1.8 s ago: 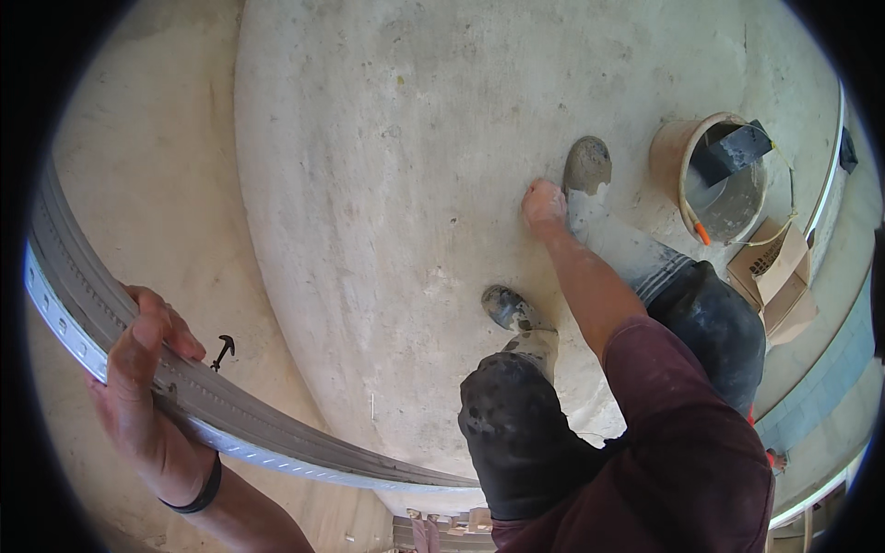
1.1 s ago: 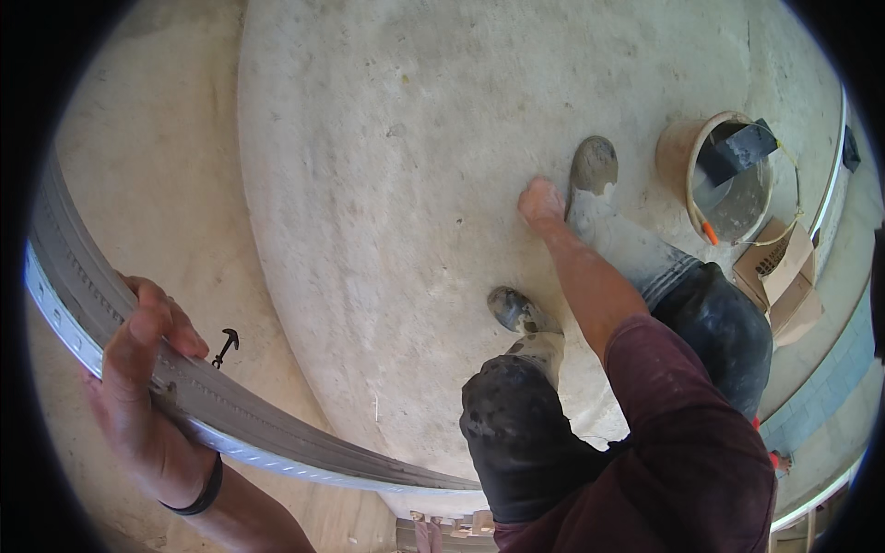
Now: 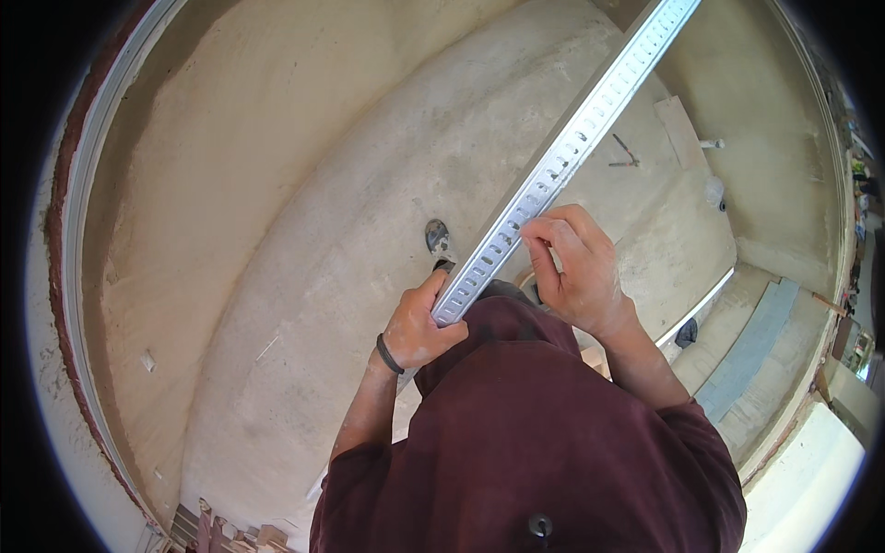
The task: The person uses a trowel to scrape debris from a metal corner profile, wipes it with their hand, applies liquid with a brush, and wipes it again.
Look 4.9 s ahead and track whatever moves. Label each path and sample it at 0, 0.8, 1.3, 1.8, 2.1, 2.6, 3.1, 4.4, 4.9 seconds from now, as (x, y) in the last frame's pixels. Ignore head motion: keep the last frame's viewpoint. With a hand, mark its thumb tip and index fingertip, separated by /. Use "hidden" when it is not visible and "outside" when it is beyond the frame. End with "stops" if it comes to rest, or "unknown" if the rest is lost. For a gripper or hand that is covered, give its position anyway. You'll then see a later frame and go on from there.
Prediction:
small thin metal nail: (520, 231) (526, 234) (526, 215) (520, 228) (517, 225) (513, 237) (517, 249) (494, 260) (604, 169)
right hand: (534, 241)/(533, 231) (546, 240)/(539, 230) (546, 222)/(540, 214) (546, 235)/(536, 225) (544, 231)/(531, 219) (535, 239)/(530, 231) (539, 253)/(528, 247) (520, 257)/(508, 253) (605, 194)/(605, 192)

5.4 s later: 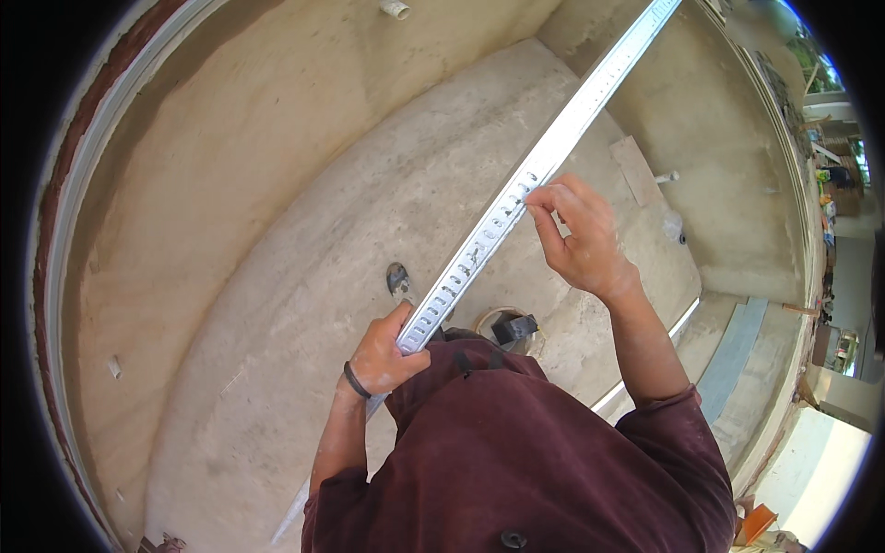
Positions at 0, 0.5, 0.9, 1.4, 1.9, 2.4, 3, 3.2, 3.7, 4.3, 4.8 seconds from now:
long perforated metal profile: (429, 317) (431, 317) (430, 318) (431, 320) (421, 315) (382, 295) (370, 278) (363, 276) (390, 300) (386, 291) (381, 280)
small thin metal nail: (523, 203) (526, 204) (513, 213) (511, 215) (531, 185) hidden hidden hidden hidden hidden hidden
left hand: (427, 350)/(416, 332) (427, 349)/(416, 329) (428, 348)/(414, 330) (428, 351)/(417, 327) (421, 349)/(415, 331) (393, 348)/(392, 336) (375, 327)/(372, 319) (378, 323)/(377, 316) (393, 335)/(382, 320) (389, 331)/(377, 315) (379, 320)/(375, 298)
right hand: (539, 208)/(538, 202) (544, 209)/(540, 202) (533, 218)/(528, 214) (530, 217)/(527, 212) (543, 197)/(543, 190) (525, 193)/(523, 190) (444, 224)/(450, 214) (461, 236)/(467, 227) (491, 220)/(490, 214) (483, 199)/(484, 193) (504, 150)/(502, 142)

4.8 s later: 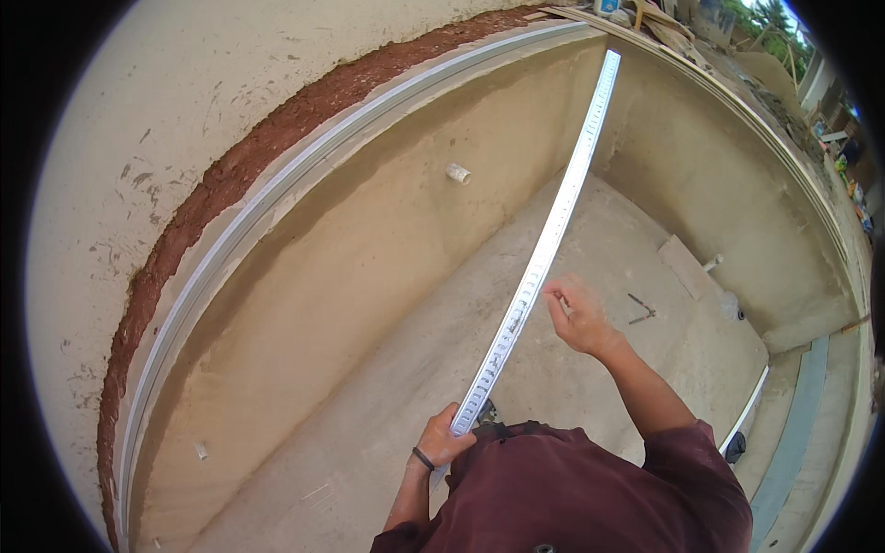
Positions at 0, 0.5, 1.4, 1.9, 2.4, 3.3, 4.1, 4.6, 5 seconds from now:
long perforated metal profile: (473, 405) (459, 384) (420, 369) (422, 365) (420, 369) (421, 373) (284, 384) (308, 387) (311, 397)
left hand: (472, 435)/(468, 419) (456, 414)/(446, 394) (427, 398)/(418, 382) (427, 395)/(419, 382) (429, 397)/(419, 384) (426, 406)/(417, 392) (308, 427)/(286, 425) (314, 419)/(288, 417) (318, 414)/(297, 411)
right hand: (550, 301)/(548, 296) (438, 171)/(442, 169) (347, 144)/(345, 142) (412, 242)/(376, 236) (460, 305)/(413, 288) (470, 296)/(446, 281) (333, 265)/(311, 238) (414, 287)/(408, 257) (398, 256)/(400, 239)

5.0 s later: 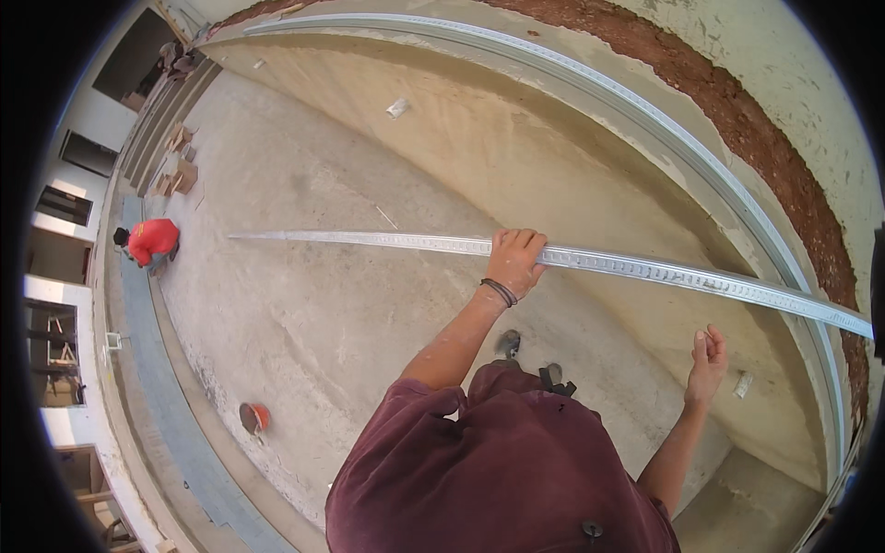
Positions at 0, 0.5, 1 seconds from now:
left hand: (547, 265)/(545, 243) (551, 260)/(548, 240) (539, 277)/(525, 241)
right hand: (700, 333)/(709, 325) (727, 289)/(724, 286) (729, 285)/(719, 276)

